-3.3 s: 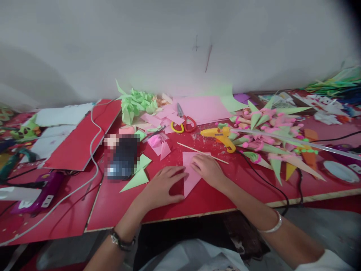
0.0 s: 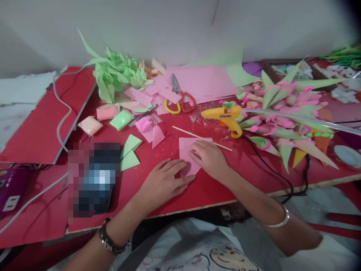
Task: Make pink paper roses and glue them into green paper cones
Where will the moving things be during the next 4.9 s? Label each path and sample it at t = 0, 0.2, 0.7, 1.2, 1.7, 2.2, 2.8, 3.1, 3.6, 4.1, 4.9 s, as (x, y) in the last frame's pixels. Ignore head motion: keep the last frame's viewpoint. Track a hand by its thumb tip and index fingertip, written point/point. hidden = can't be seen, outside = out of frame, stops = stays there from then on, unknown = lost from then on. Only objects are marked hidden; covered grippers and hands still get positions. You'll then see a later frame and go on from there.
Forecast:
folded pink paper sheet: (190, 156) (190, 157) (190, 158) (191, 159) (190, 157) (191, 158) (191, 157) (191, 158) (192, 160) (188, 166) (200, 176)
left hand: (186, 183)/(194, 178) (183, 185)/(193, 179) (174, 201)/(184, 192) (186, 187)/(186, 184) (188, 186)/(188, 159) (187, 190)/(188, 158) (188, 190)/(187, 158) (187, 190)/(187, 158) (185, 192)/(188, 161) (180, 203)/(183, 165) (178, 178)/(184, 175)
right hand: (189, 152)/(193, 156) (189, 152)/(193, 156) (190, 152)/(193, 155) (190, 152)/(193, 156) (189, 152)/(192, 155) (200, 185)/(189, 182) (219, 170)/(204, 166) (226, 165)/(209, 158) (221, 157)/(213, 150) (208, 164)/(203, 161) (214, 177)/(208, 163)

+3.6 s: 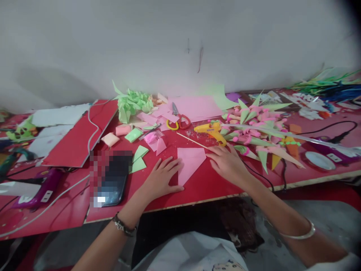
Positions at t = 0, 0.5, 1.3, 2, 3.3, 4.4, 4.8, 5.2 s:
folded pink paper sheet: (188, 163) (185, 168) (192, 170) (189, 175) (187, 169) (187, 170) (183, 165) (182, 166)
left hand: (183, 189)/(185, 164) (178, 197)/(180, 167) (176, 172)/(181, 171) (177, 188)/(184, 180) (173, 178)/(178, 167) (161, 191)/(175, 184) (170, 197)/(177, 182) (168, 194)/(175, 185)
right hand: (211, 160)/(205, 156) (201, 166)/(197, 164) (202, 170)/(197, 160) (199, 184)/(189, 180) (191, 174)/(192, 173) (206, 174)/(199, 166) (192, 187)/(179, 180) (207, 177)/(194, 171)

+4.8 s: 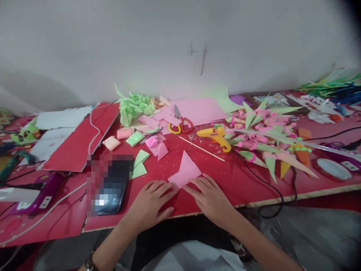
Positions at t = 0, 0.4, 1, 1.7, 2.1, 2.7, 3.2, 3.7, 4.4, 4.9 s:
pink paper strip: hidden hidden hidden hidden (200, 176) (199, 177) (199, 176) (220, 182) (158, 143) (152, 121)
left hand: (171, 206)/(179, 190) (169, 203)/(176, 193) (169, 206)/(177, 193) (183, 178)/(187, 173) (184, 176)/(185, 166) (185, 175)/(187, 163) (185, 175)/(187, 162) (184, 176)/(186, 162) (157, 146)/(157, 149) (160, 183)/(182, 169)
right hand: (194, 195)/(181, 188) (210, 185)/(196, 178) (203, 176)/(191, 167) (195, 166)/(191, 171) (195, 162)/(193, 164) (200, 168)/(197, 167) (204, 176)/(198, 175) (225, 182)/(218, 182) (186, 182)/(188, 162) (195, 178)/(188, 176)

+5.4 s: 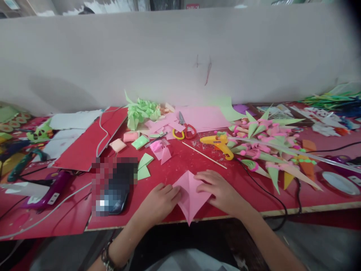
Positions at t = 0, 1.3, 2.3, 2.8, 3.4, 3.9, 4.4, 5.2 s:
folded pink paper sheet: (190, 195) (186, 186) (187, 183) (187, 185) (185, 186) (187, 185) (188, 185) (188, 181)
left hand: (176, 199)/(182, 193) (175, 186)/(171, 191) (191, 208)/(196, 196) (183, 221)/(185, 196) (166, 218)/(170, 198) (165, 218)/(170, 198) (164, 217)/(171, 198) (182, 188)/(178, 177)
right hand: (206, 194)/(196, 195) (197, 179)/(202, 188) (197, 179)/(199, 186) (198, 179)/(200, 186) (194, 188)/(188, 182) (199, 204)/(193, 194) (219, 201)/(209, 192) (201, 186)/(200, 174)

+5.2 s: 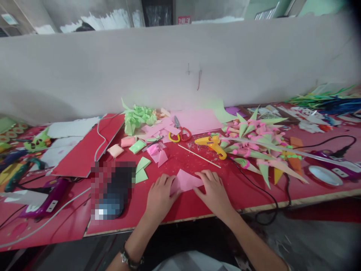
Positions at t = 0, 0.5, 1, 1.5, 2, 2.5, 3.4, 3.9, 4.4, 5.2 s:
folded pink paper sheet: (185, 181) (187, 183) (180, 175) (182, 166) (184, 164) (185, 158) (177, 149) (178, 147) (181, 149) (181, 151)
left hand: (179, 189)/(175, 179) (174, 188)/(174, 186) (169, 171)/(173, 170) (168, 159)/(173, 157) (172, 156)/(176, 156) (186, 164)/(174, 142) (165, 146)/(175, 146) (177, 153)/(177, 154) (182, 156)/(182, 159) (178, 156)/(180, 163)
right hand: (197, 185)/(196, 174) (213, 181)/(205, 178) (192, 177)/(185, 170) (182, 166)/(177, 156) (184, 157)/(178, 159) (191, 156)/(185, 149) (188, 153)/(189, 159) (188, 153)/(189, 149) (185, 154)/(184, 161) (183, 158)/(184, 163)

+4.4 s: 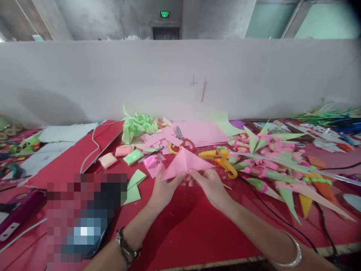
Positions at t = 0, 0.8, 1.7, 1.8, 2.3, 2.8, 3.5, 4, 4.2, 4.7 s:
folded pink paper sheet: (184, 163) (183, 166) (183, 171) (183, 170) (182, 172) (183, 175) (190, 177) (183, 173) stops
left hand: (185, 172)/(184, 176) (180, 172)/(182, 181) (186, 175)/(185, 189) (185, 174)/(183, 189) (183, 173)/(183, 181) (185, 175)/(176, 185) (186, 179)/(176, 188) (184, 174)/(179, 184) (182, 172)/(176, 183) (177, 168)/(172, 184)
right hand: (189, 170)/(187, 178) (186, 175)/(187, 182) (185, 179)/(182, 176) (187, 175)/(184, 171) (188, 174)/(189, 178) (189, 173)/(191, 180) (190, 174)/(199, 182) (186, 177)/(191, 185) (186, 180)/(189, 187) (185, 183)/(186, 169)

